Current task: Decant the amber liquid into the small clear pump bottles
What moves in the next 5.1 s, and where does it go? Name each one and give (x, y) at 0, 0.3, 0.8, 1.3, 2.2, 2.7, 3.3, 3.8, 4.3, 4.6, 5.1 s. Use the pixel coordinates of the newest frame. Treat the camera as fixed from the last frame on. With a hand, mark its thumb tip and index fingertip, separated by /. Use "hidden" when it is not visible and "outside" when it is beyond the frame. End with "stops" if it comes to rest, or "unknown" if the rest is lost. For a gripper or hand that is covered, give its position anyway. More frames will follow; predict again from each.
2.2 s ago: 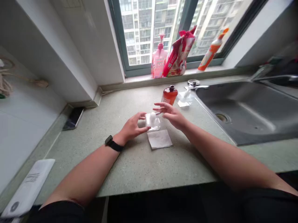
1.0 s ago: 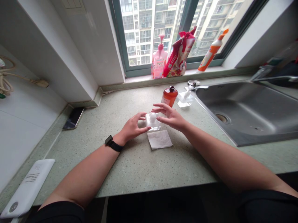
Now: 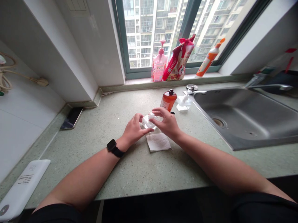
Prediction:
small clear square bottle: (149, 122) (154, 121) (203, 100) (197, 109) (194, 110) stops
amber bottle with label: (168, 101) (168, 101) (168, 101) (168, 101) (168, 101) (168, 101) (168, 101) (165, 104) (148, 115) stops
white pump head with tube: (151, 116) (155, 115) (200, 89) (195, 98) (193, 104) (193, 104) (193, 104) (193, 104) (193, 104) hidden hidden
left hand: (154, 130)/(143, 119) (149, 124)/(144, 116) (145, 121)/(143, 116) unknown
right hand: (149, 120)/(152, 112) (153, 118)/(157, 109) (194, 91)/(205, 76) (190, 106)/(192, 96) (199, 90)/(195, 88) (148, 126)/(154, 133) (167, 107)/(174, 95) (164, 106)/(173, 89) (152, 123)/(158, 101) (168, 113)/(168, 102) (167, 114)/(164, 111)

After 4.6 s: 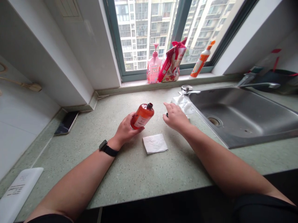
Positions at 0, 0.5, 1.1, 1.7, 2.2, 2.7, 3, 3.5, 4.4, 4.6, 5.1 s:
amber bottle with label: (142, 116) (143, 116) (145, 118) (146, 118) (147, 119) (146, 119) (146, 120) (146, 119) (147, 121) (147, 119) (152, 114)
small black bottle cap: (167, 115) (165, 114) (162, 106) (157, 108) (161, 110) (159, 110) (159, 113) (159, 111) (160, 114) (160, 111) (165, 105)
right hand: (164, 114)/(163, 103) (163, 115)/(160, 112) (163, 105)/(165, 105) (159, 109)/(157, 105) (163, 106)/(159, 108) (163, 106)/(162, 113) (159, 110)/(160, 115) (159, 112)/(158, 112) (159, 111)/(161, 117) (160, 112)/(157, 111) (167, 105)/(164, 105)

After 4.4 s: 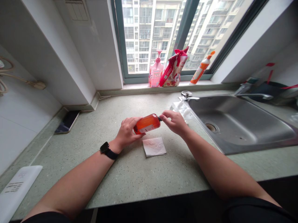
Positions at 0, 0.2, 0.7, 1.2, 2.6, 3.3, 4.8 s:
amber bottle with label: (148, 124) (148, 122) (153, 118) (173, 112) (172, 114) (172, 114) (156, 119)
small black bottle cap: (161, 118) (160, 115) (166, 110) (180, 104) (177, 104) (177, 104) (166, 111)
left hand: (144, 133)/(143, 118) (144, 132)/(143, 118) (147, 134)/(141, 114) (142, 127)/(141, 117) (125, 113)/(126, 126) (128, 116)/(127, 128) (145, 132)/(140, 117)
right hand: (160, 116)/(161, 121) (161, 117)/(158, 115) (168, 110)/(165, 109) (179, 103)/(179, 102) (148, 134)/(152, 137) (148, 134)/(152, 137) (156, 121)/(163, 104)

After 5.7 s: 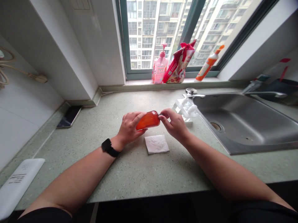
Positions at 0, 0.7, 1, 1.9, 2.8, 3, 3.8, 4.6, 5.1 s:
small clear square bottle: (187, 115) (187, 115) (187, 115) (187, 115) (187, 115) (187, 115) (187, 115) (159, 117) (136, 129)
amber bottle with label: (148, 121) (146, 119) (146, 119) (144, 116) (116, 102) (108, 103) (109, 115) stops
small black bottle cap: (160, 116) (160, 114) (159, 114) (171, 106) (167, 120) stops
white pump head with tube: (192, 108) (192, 108) (192, 108) (192, 108) (192, 108) (192, 108) (193, 102) (170, 109) (147, 123)
left hand: (146, 128)/(146, 114) (145, 126)/(145, 112) (144, 126)/(144, 112) (143, 124)/(140, 110) (124, 108)/(112, 99) (118, 108)/(107, 100) (112, 117)/(96, 105) (135, 132)/(131, 118) (143, 138)/(138, 123)
right hand: (159, 116)/(161, 118) (160, 118)/(160, 112) (160, 118)/(158, 113) (169, 110)/(166, 106) (166, 121)/(163, 116) (165, 115)/(164, 115) (191, 106)/(197, 108) (163, 109)/(173, 114) (140, 124)/(149, 127)

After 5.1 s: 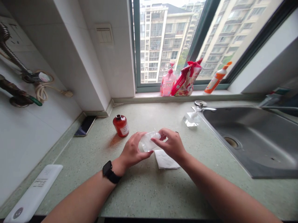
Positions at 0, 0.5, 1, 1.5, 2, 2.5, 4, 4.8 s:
white pump head with tube: (157, 136) (159, 138) (158, 136) (158, 135) (158, 134) (157, 135) (159, 137) (167, 133)
left hand: (153, 152)/(149, 135) (152, 153)/(150, 137) (150, 150)/(148, 134) (151, 150)/(148, 134) (151, 150)/(147, 134) (152, 149)/(148, 134) (151, 149)/(148, 133) (149, 147)/(146, 132)
right hand: (151, 138)/(160, 141) (154, 141)/(159, 142) (157, 142)/(158, 126) (156, 141)/(160, 125) (156, 140)/(161, 125) (156, 140)/(160, 125) (155, 141)/(157, 125) (165, 135)/(162, 129)

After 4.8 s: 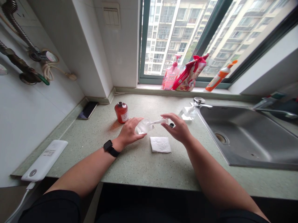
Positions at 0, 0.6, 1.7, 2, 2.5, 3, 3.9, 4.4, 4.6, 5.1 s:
small clear square bottle: (144, 127) (144, 127) (145, 127) (145, 126) (145, 126) (145, 127) (145, 126) (146, 126) (147, 125) (152, 126)
white pump head with tube: (163, 121) (166, 121) (169, 119) (185, 120) (186, 125) (185, 125) (185, 126) (180, 126) stops
right hand: (162, 123)/(160, 118) (165, 124)/(162, 120) (170, 122)/(167, 118) (181, 123)/(179, 121) (185, 128)/(182, 128) (183, 129)/(181, 127) (184, 130)/(182, 126) (172, 122)/(170, 115) (156, 134)/(155, 116) (153, 136)/(153, 122)

